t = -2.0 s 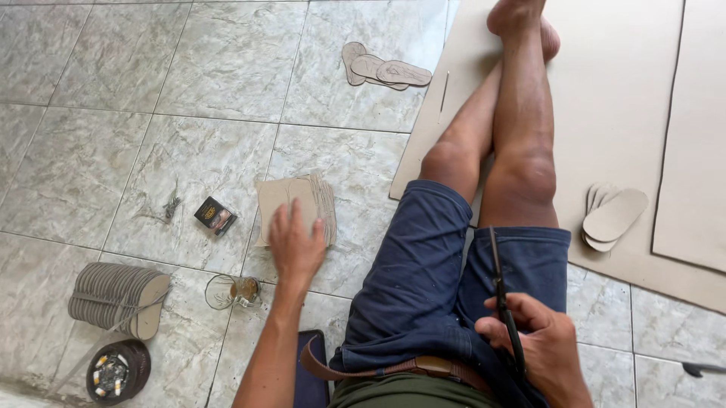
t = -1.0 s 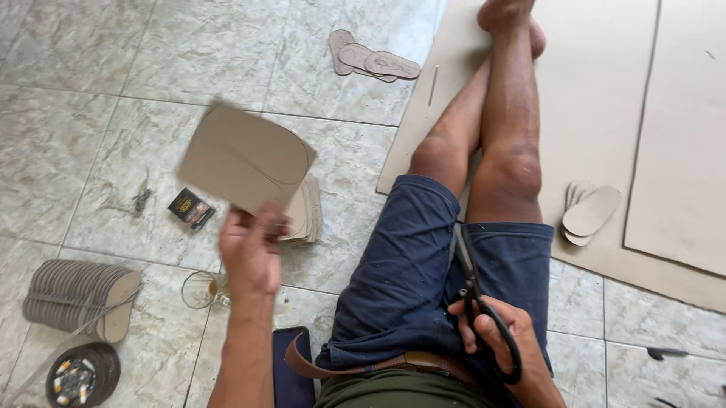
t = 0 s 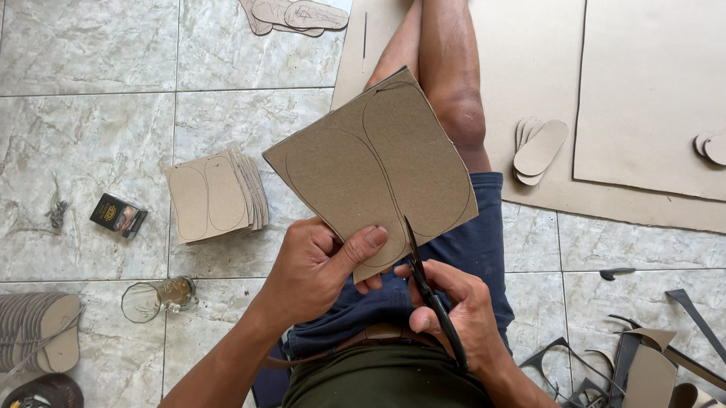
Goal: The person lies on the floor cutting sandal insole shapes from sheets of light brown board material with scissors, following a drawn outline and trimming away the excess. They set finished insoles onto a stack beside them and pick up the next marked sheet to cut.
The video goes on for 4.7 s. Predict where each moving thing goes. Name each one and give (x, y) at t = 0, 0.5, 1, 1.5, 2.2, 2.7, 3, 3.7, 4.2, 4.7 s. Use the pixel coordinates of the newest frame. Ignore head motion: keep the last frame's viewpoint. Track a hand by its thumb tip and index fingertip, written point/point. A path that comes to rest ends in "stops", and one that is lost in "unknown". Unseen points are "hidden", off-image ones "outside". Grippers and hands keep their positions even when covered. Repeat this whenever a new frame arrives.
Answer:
black scissors: (424, 286) (431, 300) (432, 304) (437, 301) (439, 304) (437, 306) (435, 301) (435, 310) (429, 310) (432, 301)
brown board sheet with drawn insole outlines: (372, 172) (378, 209) (388, 223) (392, 239) (399, 243) (401, 258) (398, 273) (375, 302) (357, 319) (434, 260)
left hand: (375, 234)/(385, 252) (364, 233)/(373, 255) (379, 254)/(387, 277) (370, 249)/(378, 263) (371, 240)/(383, 254) (381, 252)/(388, 269) (380, 255)/(391, 265) (383, 276)/(395, 283) (383, 294)/(383, 305) (393, 272)/(401, 270)
right hand: (412, 320)/(402, 277) (409, 313)/(415, 304) (403, 308)/(405, 294) (428, 324)/(418, 315) (410, 312)/(421, 307) (419, 311)/(428, 308) (418, 316)/(419, 308) (415, 330)/(419, 315) (417, 341)/(418, 321) (417, 327)/(409, 296)

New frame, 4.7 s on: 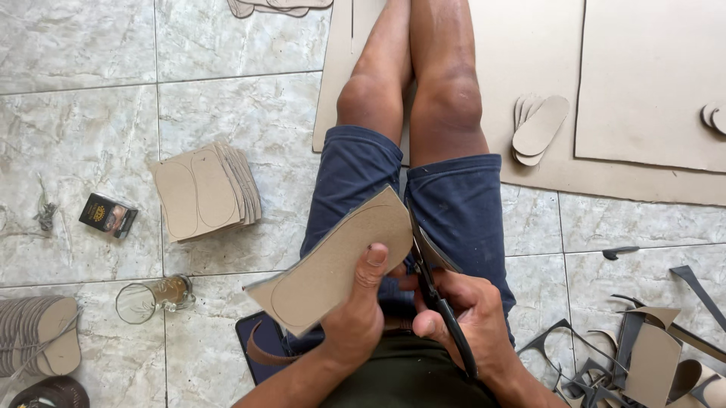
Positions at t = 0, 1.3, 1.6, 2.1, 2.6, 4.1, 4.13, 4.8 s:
black scissors: (431, 290) (432, 296) (431, 297) (428, 301) (427, 300) (447, 332) (449, 333) (461, 354)
brown board sheet with drawn insole outlines: (431, 249) (379, 197) (388, 189) (411, 197) (403, 196) (419, 229) (419, 230) (426, 233)
cut brown insole with dark underside: (335, 261) (325, 265) (326, 258) (320, 224) (337, 230) (386, 281) (387, 281) (402, 296)
left hand: (389, 262)/(399, 260) (369, 266)/(379, 260) (366, 264)/(376, 254) (357, 242)/(356, 245) (348, 238)/(355, 235) (390, 278)/(403, 289) (391, 277)/(406, 288) (387, 260)/(402, 254)
right hand: (416, 318)/(408, 285) (428, 330)/(405, 295) (433, 336)/(402, 288) (427, 347)/(406, 308) (423, 350)/(408, 308) (406, 336)/(414, 311) (406, 336)/(416, 313) (407, 332)/(421, 316)

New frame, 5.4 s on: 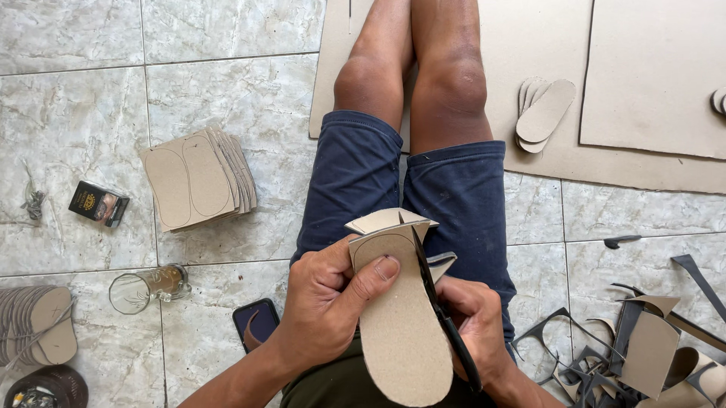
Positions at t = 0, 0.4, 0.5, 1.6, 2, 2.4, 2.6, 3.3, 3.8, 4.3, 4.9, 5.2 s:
black scissors: (440, 311) (432, 301) (433, 302) (430, 282) (429, 287) (429, 288) (427, 286) (428, 289) (423, 297) (426, 302) (472, 274) (469, 258)
brown board sheet with drawn insole outlines: (386, 220) (391, 224) (386, 227) (439, 238) (434, 230) (429, 228) (426, 236) (412, 228) (407, 230) (405, 232) hidden hidden
cut brown insole with dark underside: (400, 317) (387, 323) (388, 326) (338, 262) (337, 278) (332, 277) (325, 266) (322, 253) (318, 244) (321, 243) (400, 278) (403, 255)
left hand: (390, 267)/(403, 263) (387, 273)/(402, 270) (392, 277)/(404, 280) (406, 284)/(397, 248) (378, 260)/(396, 266) (376, 260)/(388, 265) (367, 255)/(380, 255) (367, 262)/(373, 267) (359, 267)/(364, 263) (359, 270)/(359, 269) (386, 263)/(385, 217) (386, 262)/(399, 240)
right hand: (410, 317)/(418, 309) (413, 318)/(416, 311) (419, 322)/(412, 296) (415, 318)/(405, 284) (425, 321)/(399, 269) (428, 323)/(403, 280) (425, 323)/(403, 291) (432, 328)/(404, 290) (426, 342)/(405, 302) (406, 327)/(420, 319) (425, 318)/(418, 285) (432, 285)/(426, 261)

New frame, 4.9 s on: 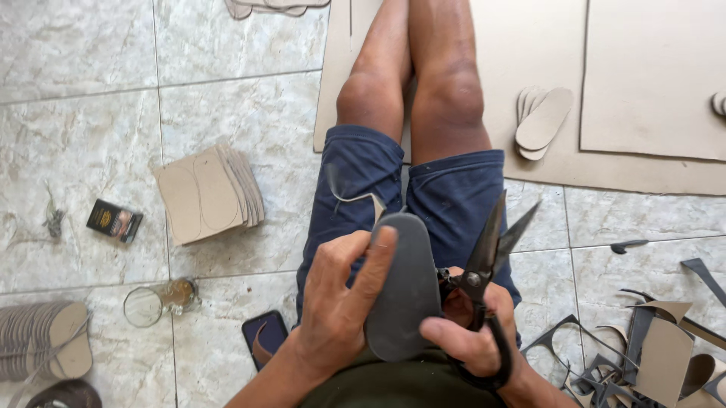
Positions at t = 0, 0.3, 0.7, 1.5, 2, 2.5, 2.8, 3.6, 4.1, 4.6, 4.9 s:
black scissors: (476, 281) (473, 266) (452, 283) (471, 241) (521, 249) (575, 173) (471, 232) (444, 281) (438, 292) stops
brown board sheet with drawn insole outlines: hidden hidden hidden hidden hidden (354, 221) (406, 208) (385, 249) (387, 276) (388, 283) (386, 291)
cut brown insole with dark underside: (403, 286) (406, 263) (409, 248) (400, 236) (473, 238) (560, 116) (553, 117) stops
left hand: (390, 272)/(387, 226) (391, 271)/(403, 249) (390, 247)/(402, 229) (392, 239)/(403, 223) (380, 248)/(390, 211) (340, 231)/(350, 215) (387, 242)/(398, 215) (367, 217)/(381, 201) (375, 234)/(383, 238) (374, 241)/(382, 249) (376, 246)/(387, 246)
right hand: (430, 326)/(424, 293) (437, 293)/(432, 270) (427, 288)/(427, 274) (461, 254)/(442, 263) (482, 259)/(484, 252) (550, 167)/(549, 182) (459, 247)/(447, 244) (412, 293)/(400, 258) (402, 294)/(398, 260) (404, 304)/(409, 295) (404, 301)/(407, 295)

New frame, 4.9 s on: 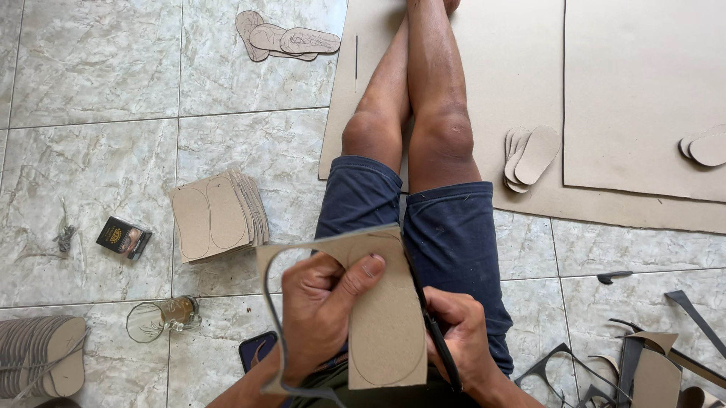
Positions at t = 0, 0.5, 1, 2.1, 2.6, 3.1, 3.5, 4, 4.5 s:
brown board sheet with drawn insole outlines: (383, 308) (381, 325) (369, 334) (322, 287) (326, 286) (331, 281) (329, 263) (322, 249) (348, 247)
left hand: (374, 265)/(385, 266) (382, 277)/(394, 276) (382, 287)/(393, 287) (374, 271)/(381, 262) (372, 276)/(380, 276) (373, 281)/(376, 282) (371, 279)/(372, 284) (368, 282)/(361, 285) (364, 267)/(372, 269)
right hand: (400, 322)/(403, 316) (405, 327)/(402, 307) (414, 337)/(401, 295) (405, 332)/(391, 302) (414, 339)/(396, 307) (424, 342)/(398, 302) (425, 345)/(396, 307) (422, 353)/(396, 317) (412, 347)/(398, 312)

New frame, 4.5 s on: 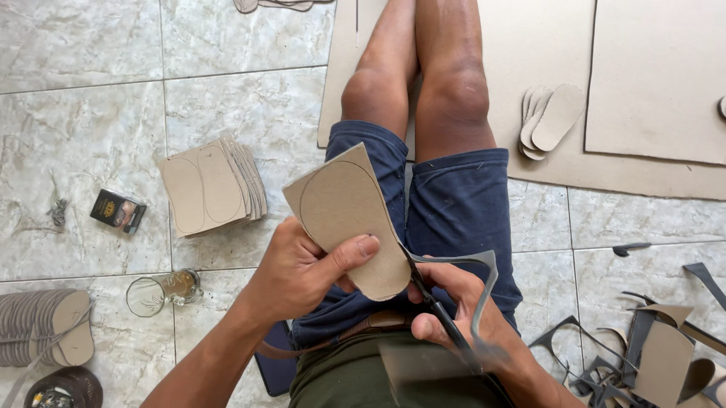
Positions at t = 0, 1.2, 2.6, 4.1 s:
black scissors: (431, 301) (461, 343) (440, 308) (433, 296)
brown board sheet with drawn insole outlines: (349, 222) (395, 280) (379, 322) (332, 269)
left hand: (367, 243)/(376, 244) (389, 266)/(407, 268) (387, 292)/(405, 297) (373, 265)/(383, 270)
right hand: (417, 326)/(403, 287) (415, 315)/(409, 291) (412, 320)/(408, 298) (432, 333)/(405, 295)

